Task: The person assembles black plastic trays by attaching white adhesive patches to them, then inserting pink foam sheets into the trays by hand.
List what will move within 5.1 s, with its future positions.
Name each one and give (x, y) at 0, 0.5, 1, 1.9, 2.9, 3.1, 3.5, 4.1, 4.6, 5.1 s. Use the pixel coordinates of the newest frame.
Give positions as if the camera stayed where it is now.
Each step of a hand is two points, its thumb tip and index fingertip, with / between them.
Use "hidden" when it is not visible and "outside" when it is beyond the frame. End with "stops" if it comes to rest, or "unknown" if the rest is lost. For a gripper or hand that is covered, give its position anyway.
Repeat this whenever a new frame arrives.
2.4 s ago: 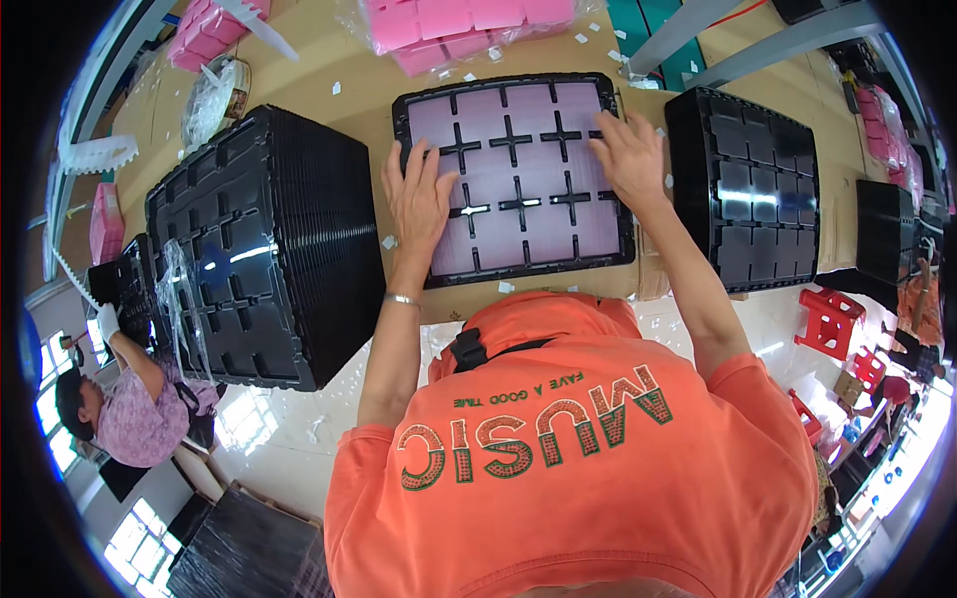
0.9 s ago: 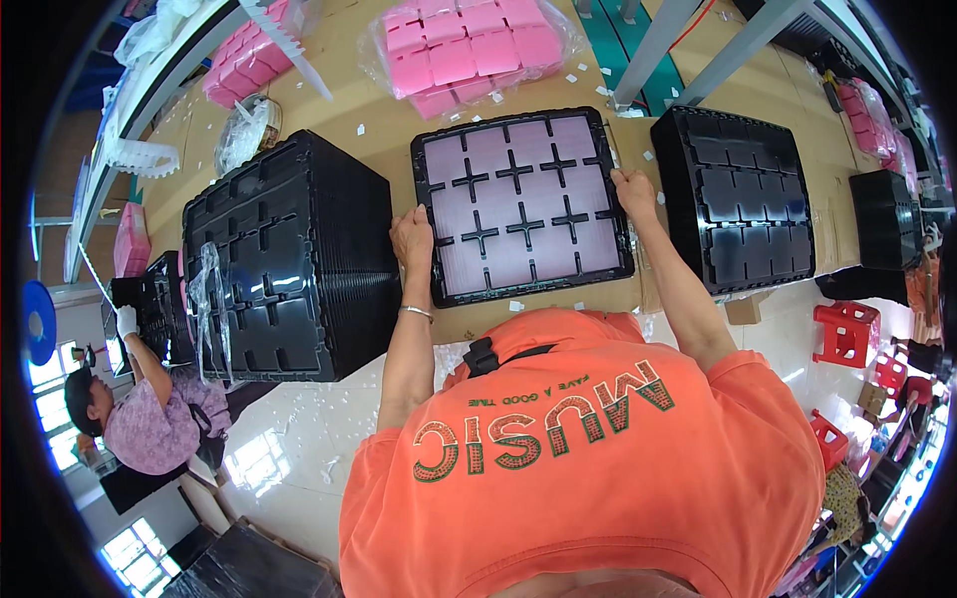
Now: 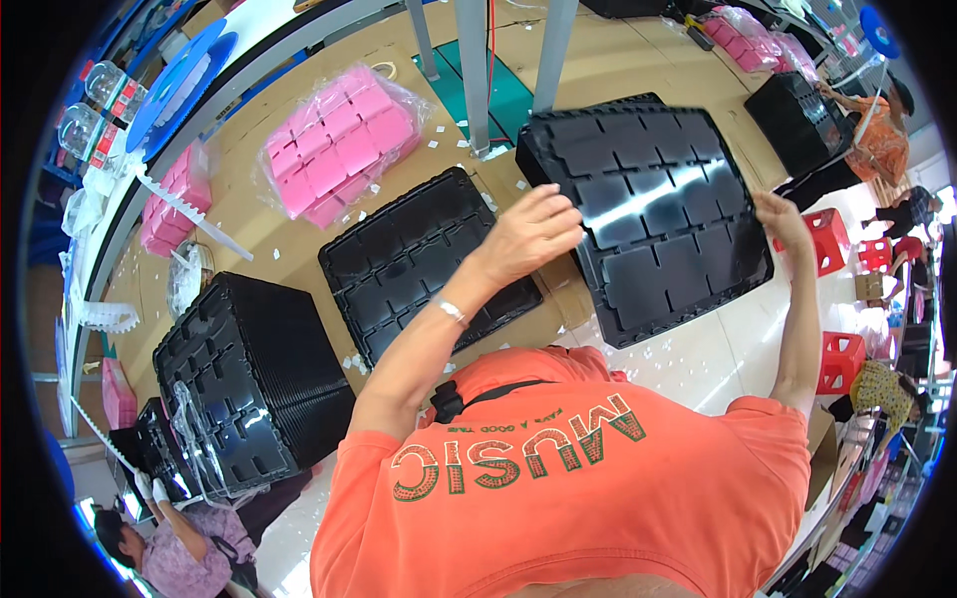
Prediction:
black plastic tray: (653, 221) (635, 197) (637, 192) (630, 166) stops
white adhesive patch strip: (194, 217) (194, 217) (194, 217) (210, 167) (232, 216) (238, 223) (227, 266) (228, 240) (225, 236) (223, 231)
small white adhesive patch: hidden hidden hidden hidden hidden (276, 262) (349, 261) stops
small white adhesive patch: hidden hidden hidden hidden hidden hidden hidden hidden (275, 308) (387, 349)
left hand: (567, 239)/(572, 235) (574, 227)/(578, 222) (571, 217)/(576, 212) (238, 206)/(229, 201) (293, 258)/(288, 251) (283, 266)/(270, 259) (260, 284)/(263, 274) (271, 277)/(275, 271) (246, 277)/(245, 275) (246, 268)/(252, 263)
right hand: (758, 211)/(753, 196) (724, 179)/(722, 169) (722, 165)/(719, 161) (439, 140)/(427, 128) (287, 241)/(296, 236) (290, 243)/(302, 238) (360, 252)/(362, 243) (292, 238)/(299, 233) (307, 279)/(318, 273) (399, 342)/(392, 321)

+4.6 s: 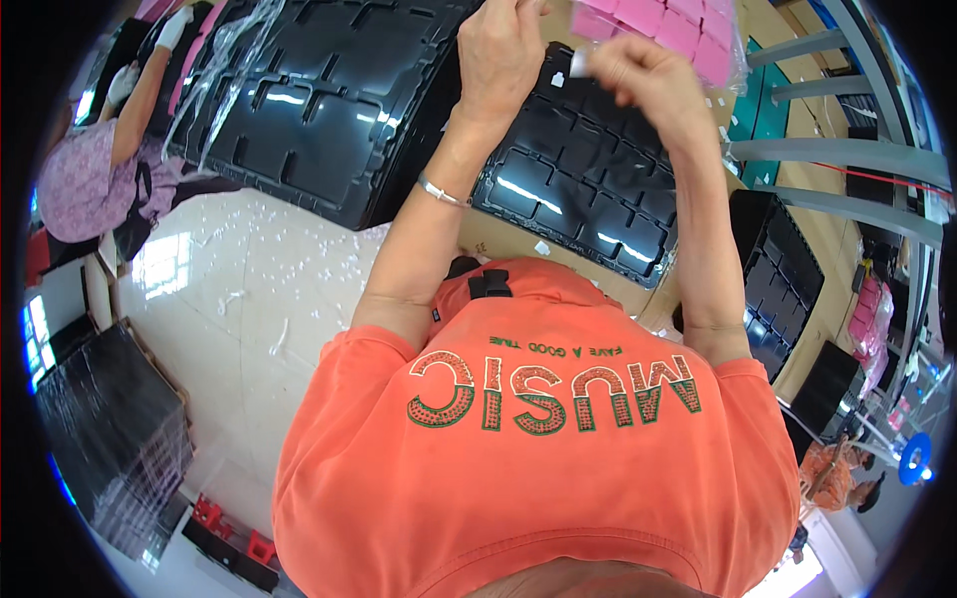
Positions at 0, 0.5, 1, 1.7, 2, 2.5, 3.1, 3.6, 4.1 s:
white adhesive patch strip: outside outside outside outside outside outside (580, 5) stops
small white adhesive patch: (579, 63) (512, 176) stops
small white adhesive patch: hidden hidden outside (680, 157) (672, 151) (678, 152) (686, 152) stops
small white adhesive patch: hidden hidden hidden hidden hidden outside (668, 232) (635, 243) (639, 244)
left hand: outside outside (547, 4)/(542, 5) outside outside outside (519, 122)/(521, 90) (495, 178)/(497, 154) (503, 176)/(507, 165)
right hand: (585, 68)/(587, 74) (512, 176)/(525, 154) outside (683, 158)/(686, 155) (673, 136)/(678, 133) outside (668, 227)/(675, 224) (638, 242)/(648, 226) (657, 247)/(651, 236)

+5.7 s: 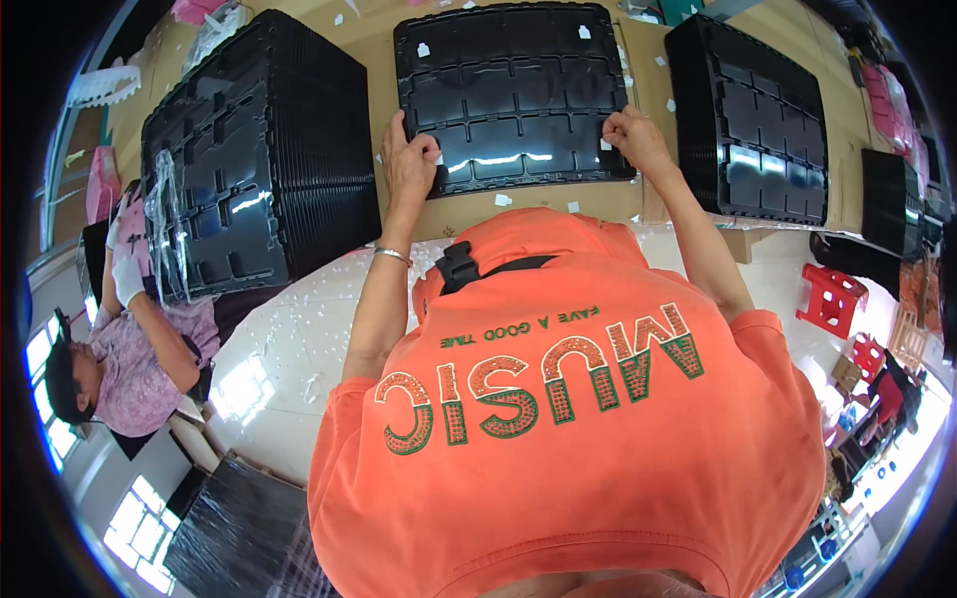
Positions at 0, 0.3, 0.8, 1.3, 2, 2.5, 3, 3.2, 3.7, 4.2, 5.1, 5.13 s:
small white adhesive patch: (585, 31) (585, 31) (585, 31) (585, 31) (581, 33) (584, 34) (642, 169) hidden hidden hidden hidden hidden
small white adhesive patch: (606, 144) (626, 166) hidden hidden hidden hidden hidden hidden hidden hidden hidden hidden
left hand: (434, 152)/(433, 146) (434, 156)/(434, 151) (422, 233)/(427, 219) (420, 67)/(416, 53) (419, 67)/(420, 55) (422, 61)/(422, 56) (418, 59)/(419, 54) (416, 62)/(420, 54) (429, 186)/(424, 183) (439, 9)/(442, 10) outside outside
right hand: (609, 137)/(612, 133) (626, 192)/(625, 188) (651, 149)/(652, 148) (587, 42)/(582, 32) (596, 41)/(589, 38) (592, 36)/(590, 36) (654, 172)/(653, 172) (656, 239)/(647, 235) outside outside outside outside

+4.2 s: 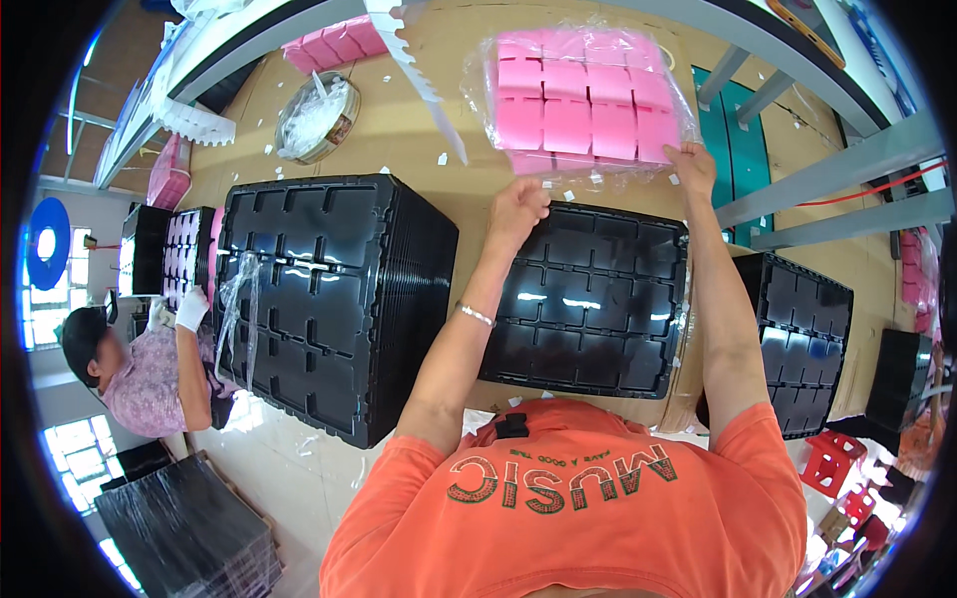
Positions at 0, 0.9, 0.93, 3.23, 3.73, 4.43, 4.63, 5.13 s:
pink foam sheet: (583, 97) (591, 93) (591, 93) (584, 299) stops
left hand: (544, 191)/(545, 189) (537, 129)/(563, 142) (530, 128)/(552, 138) (485, 351)/(476, 326) (512, 368)/(523, 348) (499, 369)/(508, 345) (488, 374)/(497, 350) (534, 261)/(521, 234)
right hand: (664, 147)/(672, 147) (702, 115)/(699, 137) (704, 119)/(700, 140) (663, 361)/(673, 348) (651, 385)/(645, 361) (656, 378)/(650, 355) (662, 378)/(655, 357) (646, 280)/(660, 253)

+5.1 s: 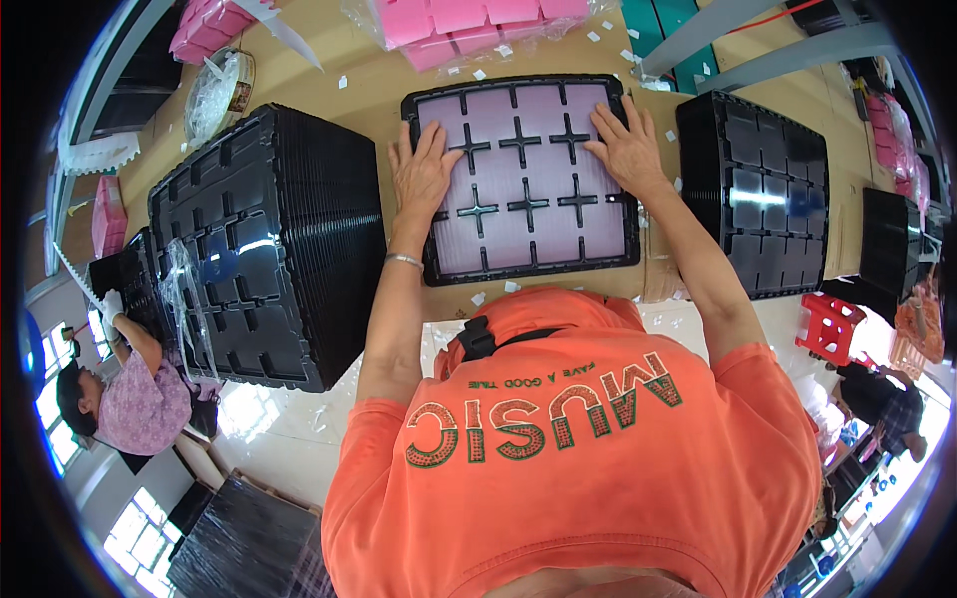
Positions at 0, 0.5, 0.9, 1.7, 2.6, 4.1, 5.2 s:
black plastic tray: (523, 179) (523, 179) (523, 179) (523, 175) (687, 124) (771, 212) (770, 207)
pink foam sheet: (522, 178) (522, 178) (522, 178) (523, 173) (681, 118) hidden hidden
white adhesive patch strip: (281, 27) (281, 27) (281, 27) (281, 27) (281, 27) (281, 27) (246, 36)
left hand: (461, 151)/(441, 128) (457, 146)/(435, 125) (463, 152)/(435, 132) (418, 196)/(407, 191) (436, 150)/(440, 117) (705, 183)/(722, 177) (340, 137)/(351, 134)
right hand: (588, 143)/(598, 114) (585, 128)/(595, 100) (596, 117)/(608, 100) (628, 153)/(636, 148) (867, 204)/(848, 174) (808, 267)/(812, 261) unknown

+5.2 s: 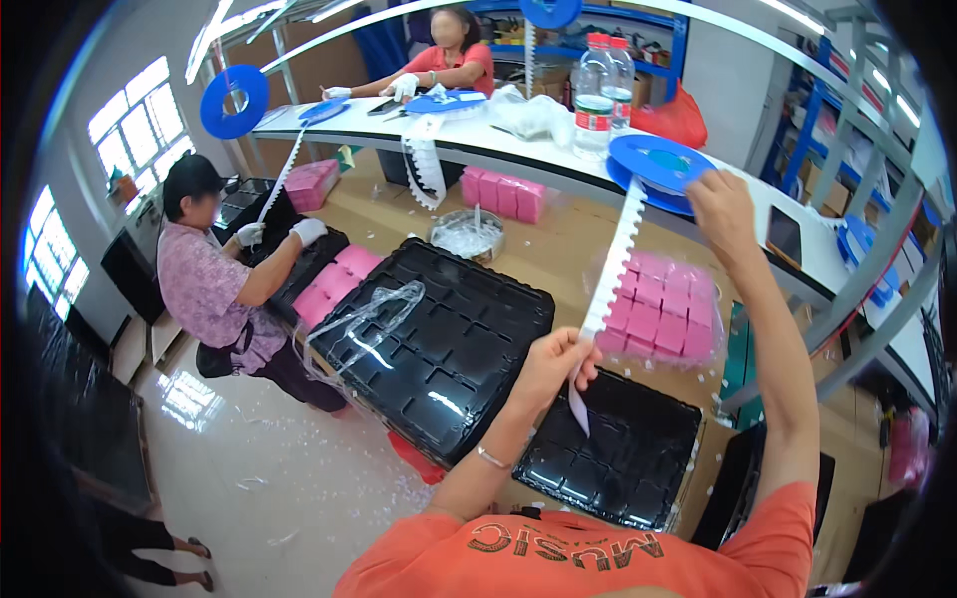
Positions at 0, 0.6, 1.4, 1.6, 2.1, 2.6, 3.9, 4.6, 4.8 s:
white adhesive patch strip: (616, 262) (612, 287) (587, 306) (592, 308) (594, 304) (593, 294) (586, 290) (579, 279) (579, 272)
small white adhesive patch: hidden hidden hidden hidden hidden hidden hidden (649, 360) (687, 415)
left hand: (589, 338)/(591, 342) (589, 358)/(593, 363) (565, 349)/(570, 351) (571, 353)/(575, 354) (573, 350)/(578, 351) (573, 348)/(578, 350) (569, 329)/(572, 333) (561, 321)/(560, 319) (560, 316)/(562, 318)
right hand: (699, 196)/(702, 195) (625, 341)/(617, 342) (599, 377)/(600, 377) (589, 382)/(590, 384) (590, 379)/(591, 371) (597, 343)/(590, 348) (581, 378)/(583, 376) (658, 359)/(658, 366) (691, 410)/(693, 410)

